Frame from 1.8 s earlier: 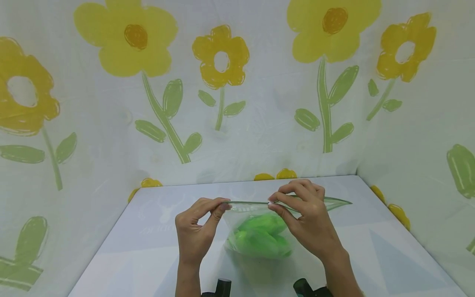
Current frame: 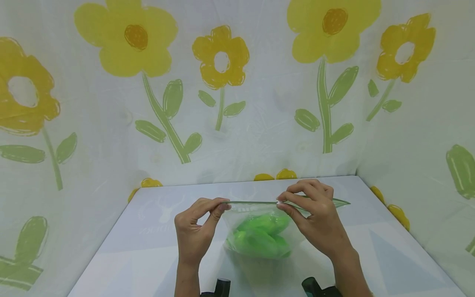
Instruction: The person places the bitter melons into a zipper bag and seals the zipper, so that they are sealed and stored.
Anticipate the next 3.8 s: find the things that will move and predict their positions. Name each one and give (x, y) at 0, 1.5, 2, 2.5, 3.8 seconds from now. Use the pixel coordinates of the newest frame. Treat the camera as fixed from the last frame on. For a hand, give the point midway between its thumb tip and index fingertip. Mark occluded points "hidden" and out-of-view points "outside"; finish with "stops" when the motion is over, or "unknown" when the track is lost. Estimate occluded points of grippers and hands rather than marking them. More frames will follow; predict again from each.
right hand: (277, 207) (284, 207) (286, 208) (288, 208) (294, 206)

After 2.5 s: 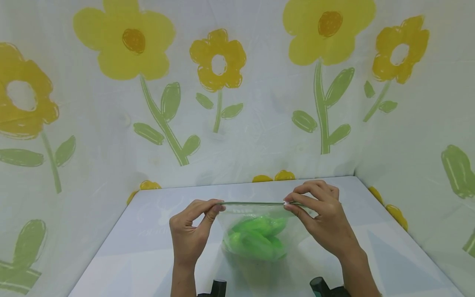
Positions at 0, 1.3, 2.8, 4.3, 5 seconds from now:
left hand: (217, 206) (215, 205) (211, 206) stops
right hand: (284, 208) (290, 207) (299, 206) (311, 208) (311, 208)

